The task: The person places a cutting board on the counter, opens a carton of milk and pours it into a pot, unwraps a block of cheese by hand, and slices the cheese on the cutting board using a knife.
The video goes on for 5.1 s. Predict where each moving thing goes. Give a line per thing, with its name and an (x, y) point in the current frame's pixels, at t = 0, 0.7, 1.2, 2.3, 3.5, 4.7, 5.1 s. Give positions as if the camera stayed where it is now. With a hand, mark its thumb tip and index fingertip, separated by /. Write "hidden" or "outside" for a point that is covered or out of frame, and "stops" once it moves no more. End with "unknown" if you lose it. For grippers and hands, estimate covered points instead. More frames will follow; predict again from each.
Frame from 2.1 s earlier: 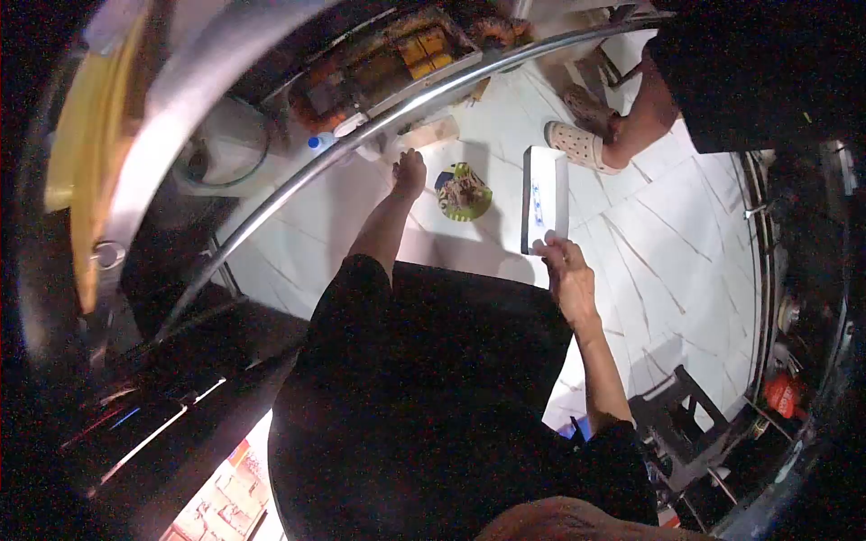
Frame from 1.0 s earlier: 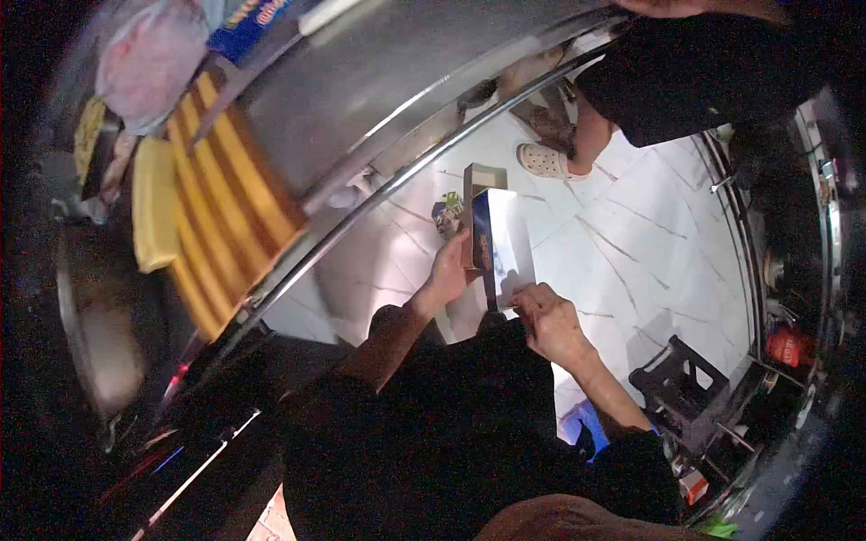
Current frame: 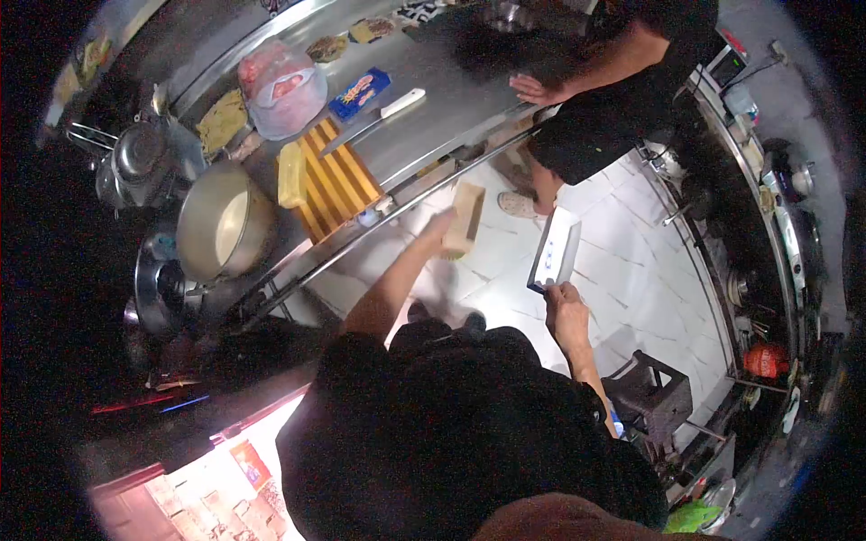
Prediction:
brown cardboard box tray: (463, 219) (439, 173) (383, 130) (350, 56) stops
blue box lid with white interior: (555, 250) (455, 189) (412, 124) (361, 62) stops
yellow block of cheese: (291, 174) (291, 174) (291, 174) (291, 174) (293, 171) (311, 165) (308, 171)
white-handled kitchen knife: (375, 119) (375, 119) (375, 119) (375, 119) (397, 124) (405, 115) (405, 115)
left hand: (453, 208)/(460, 212) (422, 178)/(422, 174) (363, 135)/(357, 124) (342, 163)/(335, 162) (308, 163)/(280, 165) (325, 157)/(297, 143) (377, 227)/(363, 212)
right hand: (550, 296)/(549, 287) (456, 229)/(440, 216) (369, 140)/(388, 110) (361, 47)/(366, 57) (428, 113)/(419, 104) (517, 255)/(517, 239) (554, 343)/(557, 336)

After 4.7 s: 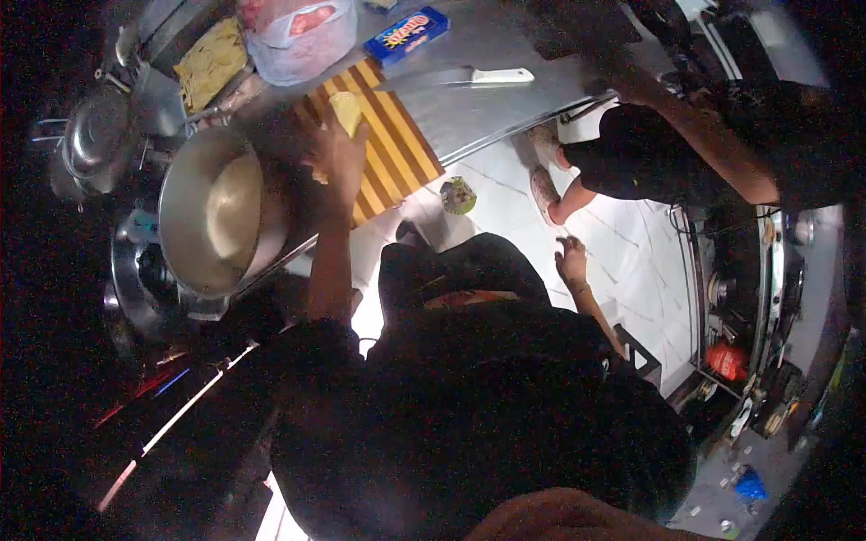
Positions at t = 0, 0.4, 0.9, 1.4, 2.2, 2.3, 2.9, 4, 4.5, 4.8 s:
left hand: (364, 125)/(327, 104) (432, 228)/(419, 211) (521, 293)/(512, 269) (527, 268)/(502, 243) (455, 284)/(448, 281) (423, 286)/(417, 287) (403, 337)/(404, 337) (356, 186)/(339, 170) (362, 121)/(314, 109) (350, 107)/(325, 83)
right hand: (557, 254)/(559, 238) (564, 329)/(567, 322) (549, 354)/(547, 351) (549, 348)/(544, 345) (551, 342)/(547, 339) (551, 343)/(547, 339) (556, 347)/(553, 343) (548, 267)/(550, 256) (510, 213)/(507, 199) (481, 176)/(477, 159)

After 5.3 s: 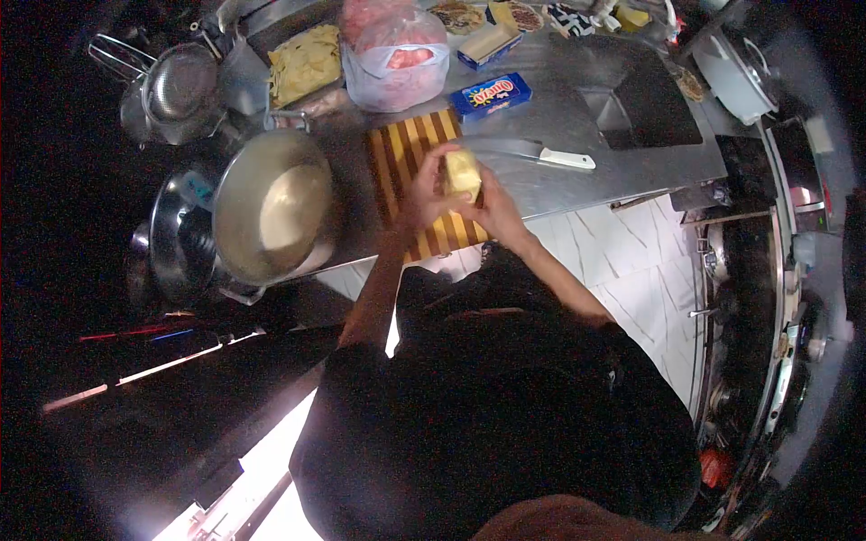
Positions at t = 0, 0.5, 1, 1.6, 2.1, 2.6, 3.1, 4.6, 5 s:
yellow block of cheese: (461, 174) (449, 179) (454, 186) (458, 174) (460, 174) (435, 159) (437, 157) (442, 166) (441, 164)
white-handled kitchen knife: (530, 150) (530, 150) (530, 150) (530, 150) (530, 150) (525, 149) (524, 177) (516, 213) (516, 223)
left hand: (468, 194)/(455, 147) (421, 168)/(425, 160) (433, 163)/(434, 162) (434, 156)/(439, 157) (424, 196)/(414, 164) (447, 172)/(422, 140) (449, 166)/(429, 142) (429, 133)/(427, 142) (432, 135)/(428, 135)
right hand: (456, 209)/(475, 161) (447, 208)/(469, 167) (459, 181)/(468, 158) (453, 179)/(472, 145) (498, 145)/(493, 143) (527, 156)/(543, 145) (554, 206)/(561, 189) (549, 283)/(551, 250) (547, 290)/(549, 257)

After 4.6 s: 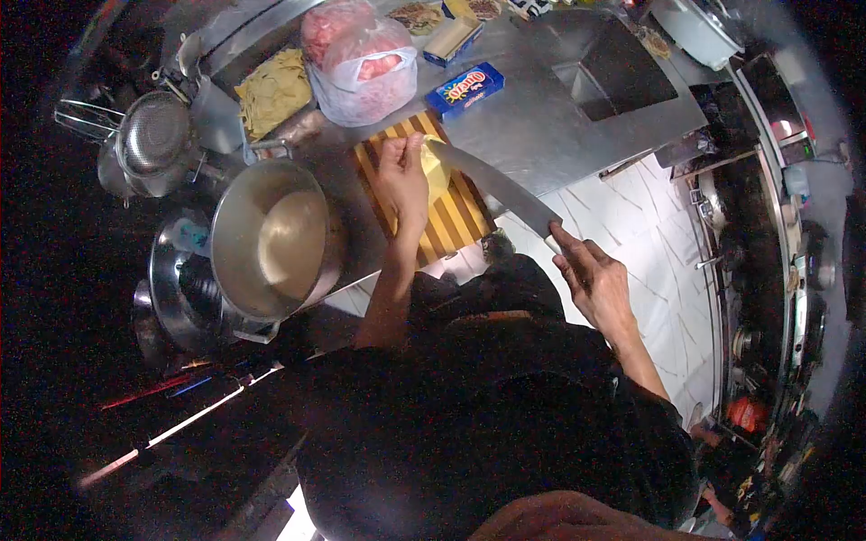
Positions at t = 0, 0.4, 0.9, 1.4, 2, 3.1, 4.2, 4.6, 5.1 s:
yellow block of cheese: (433, 168) (432, 166) (431, 166) (435, 165) (439, 162) (443, 163) (444, 171) (468, 174) (478, 177)
white-handled kitchen knife: (517, 200) (519, 211) (519, 211) (518, 198) (547, 146) (485, 172) stops
clear plastic wrapper: hidden hidden hidden hidden hidden hidden (411, 149) (422, 150) (441, 183)
left hand: (415, 136)/(415, 146) (418, 138)/(414, 139) (421, 144)/(418, 137) (427, 138)/(420, 137) (429, 147)/(429, 145) (433, 146)/(427, 144) (387, 140)/(393, 134) (382, 142)/(384, 140) (416, 146)/(434, 156)
right hand: (563, 263)/(560, 230) (563, 269)/(559, 237) (560, 266)/(559, 236) (561, 263)/(557, 226) (564, 208)/(565, 176) (428, 183)/(431, 134) (435, 195)/(456, 146) (469, 173)/(461, 150) (493, 158)/(461, 163)

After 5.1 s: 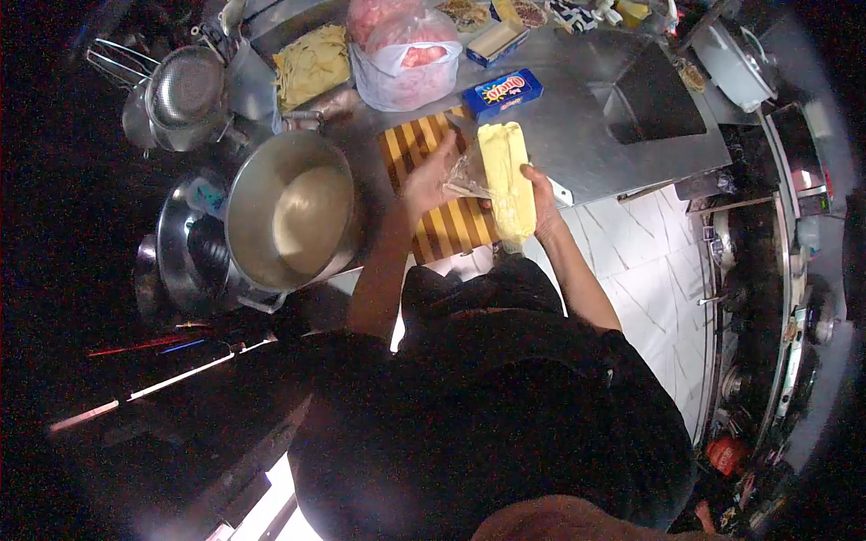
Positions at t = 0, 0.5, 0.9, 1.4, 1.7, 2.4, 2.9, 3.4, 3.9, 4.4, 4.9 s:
yellow block of cheese: (507, 180) (489, 179) (493, 187) (495, 166) (506, 145) (487, 155) (510, 145) (504, 160) (500, 149) (511, 146) (512, 126)
clear plastic wrapper: (470, 180) (465, 179) (460, 186) (468, 187) (457, 152) (444, 139) (475, 112) (467, 116) (458, 110) (450, 165) (486, 175)
left hand: (450, 140)/(466, 153) (448, 151)/(463, 162) (443, 159)/(454, 169) (435, 166)/(467, 174) (413, 166)/(464, 170) (437, 144)/(440, 148) (464, 162)/(459, 161) (440, 163)/(431, 160) (428, 148)/(420, 133) (449, 146)/(458, 139) (448, 178)/(448, 163)
right hand: (525, 164)/(492, 164) (500, 163)/(484, 158) (499, 168)/(493, 150) (513, 145)/(493, 142) (503, 134)/(509, 125) (475, 160)/(511, 137) (498, 145)/(534, 131) (476, 176)/(484, 163) (486, 172)/(494, 146) (508, 165)/(506, 145) (507, 138)/(506, 122)

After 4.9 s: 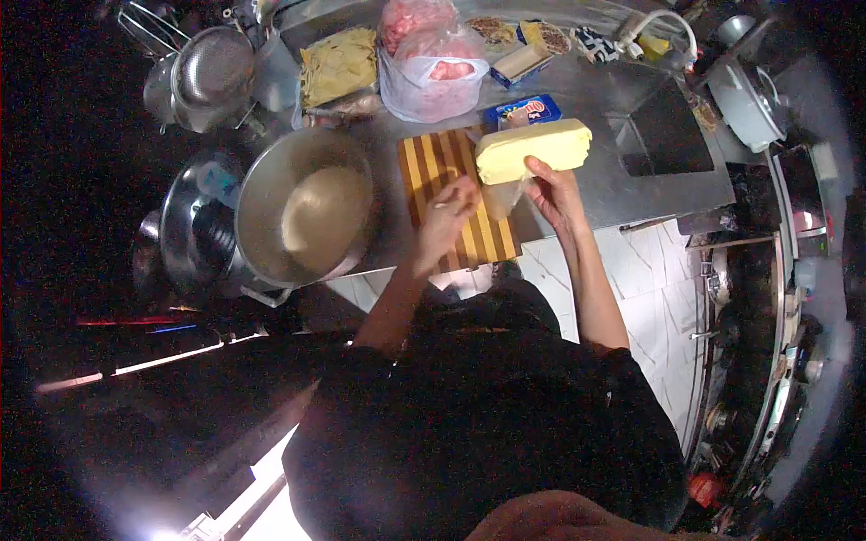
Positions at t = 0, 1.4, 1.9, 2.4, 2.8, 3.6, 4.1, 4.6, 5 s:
yellow block of cheese: (533, 150) (443, 154) (432, 169) (444, 161) (432, 171) stops
clear plastic wrapper: (503, 195) (496, 165) (548, 151) (617, 165) (651, 215) (755, 342) (778, 273) (803, 225) hidden
left hand: (464, 194)/(466, 179) (450, 194)/(439, 161) (422, 176)/(429, 178) (444, 179)/(420, 150) (612, 227)/(618, 210) (749, 341)/(766, 330) (777, 269)/(781, 268) (775, 207)/(776, 196) (771, 184)/(767, 178)
right hand: (529, 161)/(527, 146) (510, 159)/(519, 150) (575, 138)/(568, 130) (656, 176)/(649, 161) (683, 237)/(688, 221) (758, 348)/(758, 346) (781, 278)/(779, 272) (800, 229)/(808, 232) (740, 220)/(745, 212)

